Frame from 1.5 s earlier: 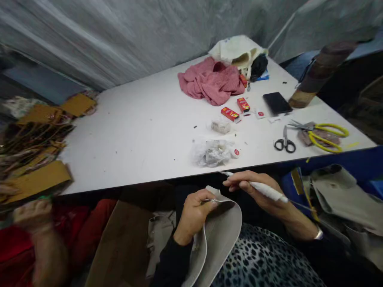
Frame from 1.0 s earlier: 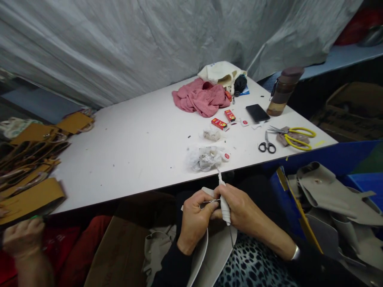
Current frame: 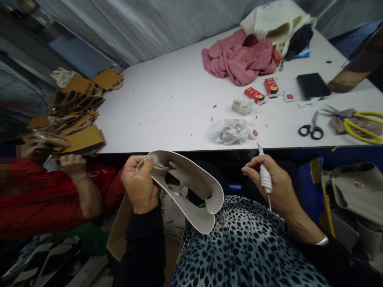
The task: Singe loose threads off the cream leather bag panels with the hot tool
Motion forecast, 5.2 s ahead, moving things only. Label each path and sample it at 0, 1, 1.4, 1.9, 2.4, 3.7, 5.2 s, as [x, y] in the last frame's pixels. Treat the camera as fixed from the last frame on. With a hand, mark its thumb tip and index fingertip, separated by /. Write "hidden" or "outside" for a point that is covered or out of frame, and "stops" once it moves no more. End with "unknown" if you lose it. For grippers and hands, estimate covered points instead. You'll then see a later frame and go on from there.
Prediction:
white wrapped pen-shaped tool: [265, 177] [230, 192] [237, 188] [232, 194] [220, 186] [265, 135] [257, 130]
cream leather bag: [187, 190] [190, 182] [193, 185] [193, 195] [182, 202] [215, 167] [219, 170]
left hand: [153, 156]/[149, 161] [161, 182]/[158, 188] [164, 189]/[161, 195] [152, 192]/[151, 202] [198, 188]/[213, 165] [225, 149]/[223, 153] [230, 146]/[228, 148]
right hand: [244, 169]/[249, 169] [220, 186]/[225, 186] [221, 183]/[227, 183] [219, 184]/[221, 189] [208, 177]/[209, 181] [247, 128]/[243, 127] [241, 130]/[236, 138]

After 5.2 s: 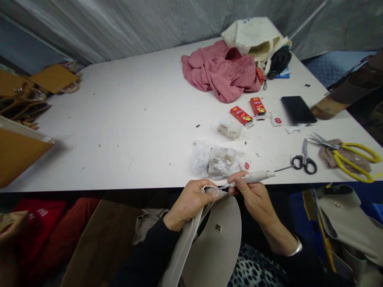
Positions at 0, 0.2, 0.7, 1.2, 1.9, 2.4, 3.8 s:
white wrapped pen-shaped tool: [256, 177] [254, 178] [256, 185] [255, 178] [255, 175] [240, 178] [255, 249]
cream leather bag: [209, 239] [211, 241] [211, 243] [200, 234] [191, 249] hidden outside
left hand: [222, 195]/[219, 194] [222, 196]/[219, 196] [224, 211]/[220, 209] [205, 185]/[200, 186] [196, 189]/[192, 188] unknown
right hand: [236, 177]/[229, 183] [233, 179]/[228, 186] [235, 191]/[231, 200] [235, 171]/[230, 171] [230, 170]/[228, 169] [217, 180]/[213, 188] [230, 215]/[220, 207]

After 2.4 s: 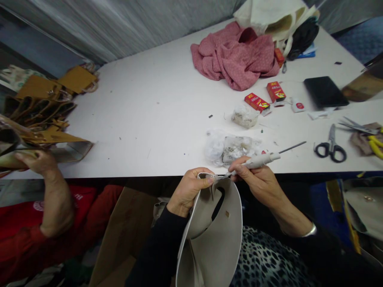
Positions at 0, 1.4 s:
white wrapped pen-shaped tool: [259, 162] [276, 227]
right hand: [235, 164]/[230, 172] [249, 196]/[239, 188]

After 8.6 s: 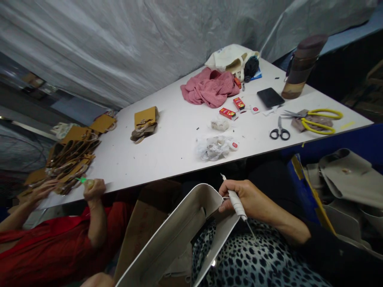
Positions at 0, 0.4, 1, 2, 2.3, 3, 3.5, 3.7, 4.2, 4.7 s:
white wrapped pen-shaped tool: [237, 205] [228, 192] [217, 220] [218, 182] [244, 158] [230, 143] [215, 143] [229, 141] [238, 146] [236, 147]
cream leather bag: [183, 239] [188, 230] [188, 256] [195, 210] [174, 199] [211, 191] [208, 195] [209, 196] [215, 197] [217, 197]
right hand: [217, 208]/[222, 203] [207, 194]/[215, 194] [192, 222]/[191, 220] [204, 176]/[204, 175] [230, 151]/[223, 146] [216, 144]/[217, 146] [206, 144]/[213, 147] [214, 142]/[216, 146] [226, 149]/[226, 159] [224, 152]/[227, 163]

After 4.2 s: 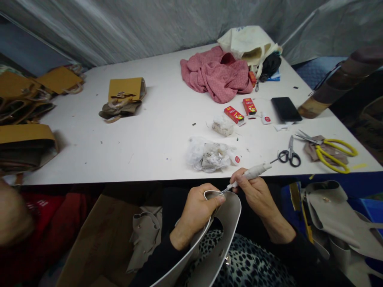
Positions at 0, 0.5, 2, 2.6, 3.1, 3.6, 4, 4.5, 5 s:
white wrapped pen-shaped tool: [253, 173] [250, 175] [230, 162] [227, 168] [225, 172] [233, 200] [258, 217] [260, 228] [215, 264]
cream leather bag: [209, 241] [212, 242] [172, 242] [178, 246] [177, 247] [176, 252] [172, 267] [138, 283] [151, 247]
left hand: [226, 198]/[222, 200] [228, 200]/[224, 203] [191, 188]/[187, 189] [198, 194]/[195, 194] [199, 193]/[196, 193] [198, 194]/[195, 193] [196, 199]/[192, 199] [72, 238]/[64, 231] [110, 234]/[107, 232]
right hand: [236, 174]/[231, 184] [233, 179]/[231, 191] [213, 160]/[216, 162] [208, 173]/[207, 183] [207, 177]/[206, 184] [207, 201]/[204, 199] [221, 206]/[215, 200] [231, 204]/[226, 196] [190, 264]/[192, 251]

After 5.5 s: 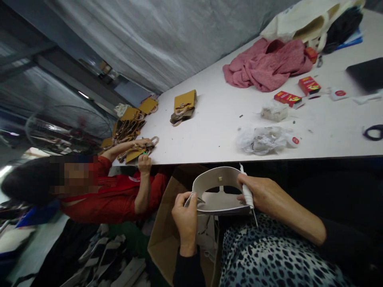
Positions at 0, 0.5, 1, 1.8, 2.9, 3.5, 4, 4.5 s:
white wrapped pen-shaped tool: [247, 194] [262, 187] [261, 193] [247, 199] [262, 171] [308, 139] [291, 135] [301, 133]
cream leather bag: [219, 191] [225, 197] [220, 201] [205, 207] [231, 208] [257, 194] [260, 192] [258, 196]
left hand: [196, 194]/[195, 196] [201, 206]/[201, 210] [192, 207]/[191, 212] [175, 200]/[176, 193] [250, 171]/[254, 167] [269, 165]/[266, 167] [263, 163]/[263, 165] [265, 163]/[264, 166]
right hand: [242, 196]/[243, 192] [250, 194]/[256, 185] [250, 194]/[253, 191] [237, 195]/[237, 194] [247, 164]/[252, 164] [283, 134]/[282, 137] [270, 134]/[269, 137] [276, 133]/[273, 138]

